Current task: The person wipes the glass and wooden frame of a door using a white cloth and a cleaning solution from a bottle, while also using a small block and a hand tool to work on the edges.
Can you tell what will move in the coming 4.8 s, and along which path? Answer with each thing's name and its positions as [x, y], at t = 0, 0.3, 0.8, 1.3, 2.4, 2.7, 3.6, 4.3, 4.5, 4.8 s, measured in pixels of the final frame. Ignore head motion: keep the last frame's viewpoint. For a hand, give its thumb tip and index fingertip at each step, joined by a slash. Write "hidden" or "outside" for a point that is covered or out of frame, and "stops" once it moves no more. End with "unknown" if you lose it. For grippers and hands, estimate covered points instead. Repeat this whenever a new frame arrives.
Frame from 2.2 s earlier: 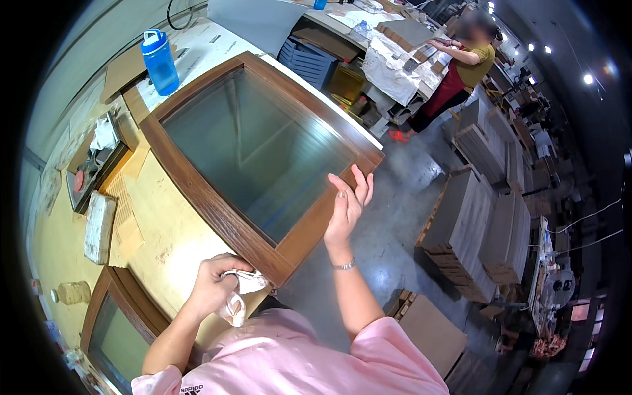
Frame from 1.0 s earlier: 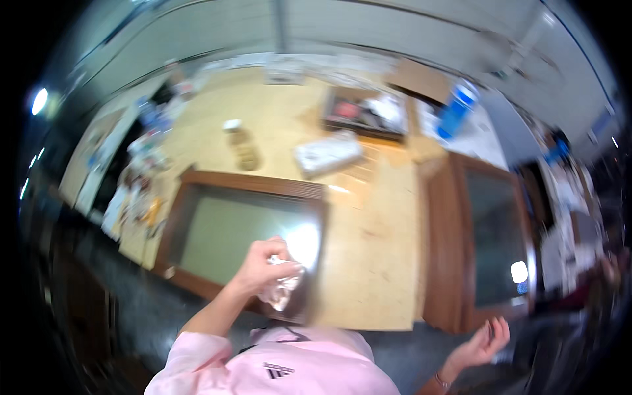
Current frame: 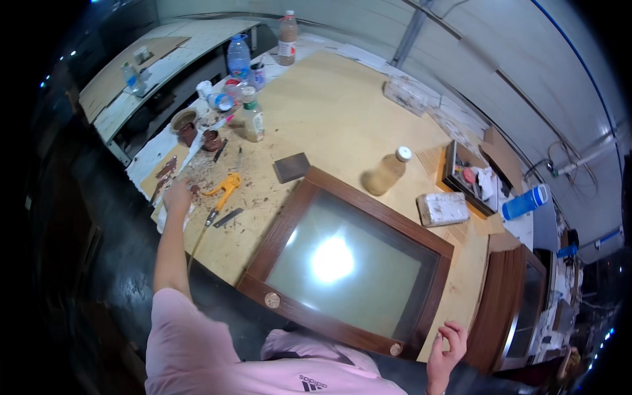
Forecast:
white cloth: [163, 217] [238, 229] [432, 356] [496, 331] [497, 333] [497, 334] [486, 336] [451, 317] [448, 326] [446, 346]
small gray-white block: hidden [236, 189] [467, 352] [499, 375] [513, 368] [494, 369] [496, 343] [196, 204] [159, 184] [161, 178]
left hand: [190, 190]/[188, 179] [245, 194]/[245, 189] [448, 351]/[452, 345] [505, 328]/[509, 324] [505, 326]/[509, 324] [505, 326]/[510, 325] [485, 344]/[497, 328] [191, 204]/[192, 197] [160, 187]/[155, 179] [160, 181]/[157, 172]
right hand: [441, 335]/[441, 329] [420, 323]/[421, 318] [465, 353]/[474, 342] [496, 372]/[504, 371] [508, 369]/[515, 365] [492, 371]/[501, 366] [498, 349]/[501, 334] [441, 322]/[441, 319] [438, 334]/[442, 331] [437, 347]/[451, 348]

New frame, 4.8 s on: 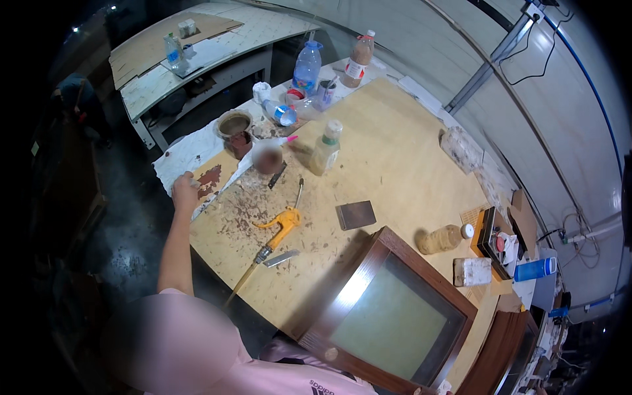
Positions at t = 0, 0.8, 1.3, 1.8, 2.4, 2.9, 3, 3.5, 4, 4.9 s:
white cloth: [444, 387] [455, 379] [439, 387] outside [493, 385] [493, 385] [493, 384] [494, 384] outside outside
small gray-white block: [195, 183] [291, 201] [462, 361] outside outside outside outside outside [514, 391] [513, 391]
left hand: [193, 186]/[190, 175] [279, 194]/[296, 195] [466, 359]/[465, 354] outside/[476, 387] [491, 383]/[500, 378] [490, 383]/[499, 377] [491, 383]/[499, 377] [491, 383]/[500, 378] outside outside/[514, 391]
right hand: [438, 387]/[448, 389] [456, 388]/[457, 393] [457, 375]/[470, 359] outside outside outside outside outside [513, 390]/[516, 389] [513, 390]/[514, 391]

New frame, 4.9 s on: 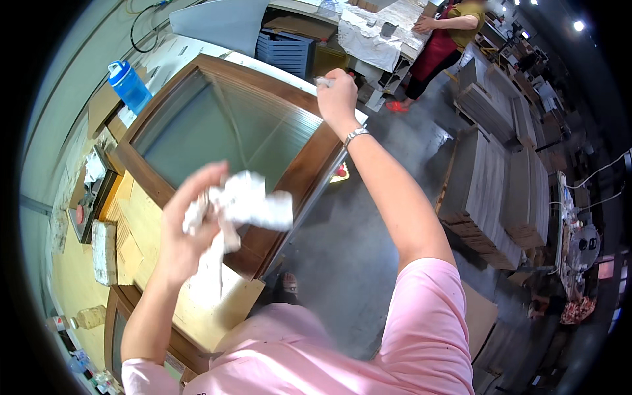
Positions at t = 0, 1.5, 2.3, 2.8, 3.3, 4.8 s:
white cloth: [240, 212] [300, 193] [294, 215] [300, 190] [218, 251] [224, 252]
small gray-white block: [324, 82] [309, 85] [323, 88] [325, 88] [304, 108] [296, 154]
left hand: [223, 221]/[221, 171] [291, 198]/[285, 185] [289, 230]/[290, 209] [305, 200]/[307, 188] [211, 260]/[201, 246] [221, 259]/[205, 247]
right hand: [321, 84]/[326, 79] [309, 87]/[315, 83] [318, 88]/[325, 87] [321, 87]/[326, 87] [304, 115]/[297, 102] [303, 159]/[289, 145]

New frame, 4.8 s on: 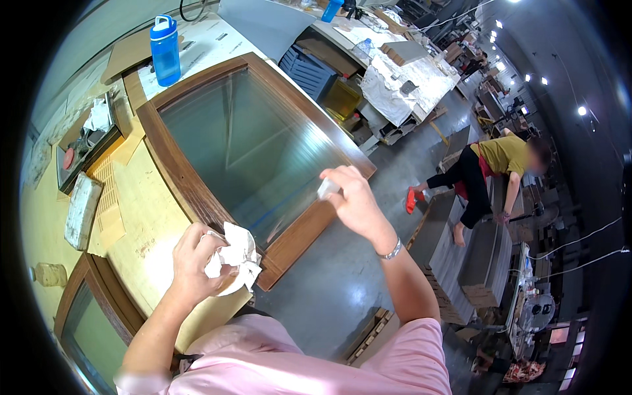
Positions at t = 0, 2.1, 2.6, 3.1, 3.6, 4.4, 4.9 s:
white cloth: [237, 257] [281, 189] [266, 195] [271, 226] [283, 218] [261, 234] [253, 238]
small gray-white block: [327, 188] [355, 139] [361, 140] stops
left hand: [229, 262]/[222, 248] [278, 212]/[291, 206] [261, 196]/[266, 176] [253, 232]/[277, 215] [262, 224]/[291, 202] [245, 253]/[268, 242] [233, 245]/[251, 244]
right hand: [332, 194]/[323, 177] [355, 140]/[366, 136] [360, 139]/[371, 136] stops

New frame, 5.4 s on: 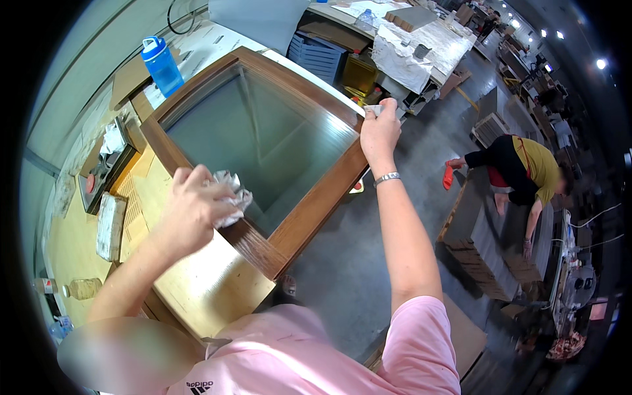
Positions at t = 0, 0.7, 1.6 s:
white cloth: [230, 197] [302, 239] [318, 172]
left hand: [223, 218]/[244, 215] [307, 263]/[324, 241] [314, 189]/[319, 155]

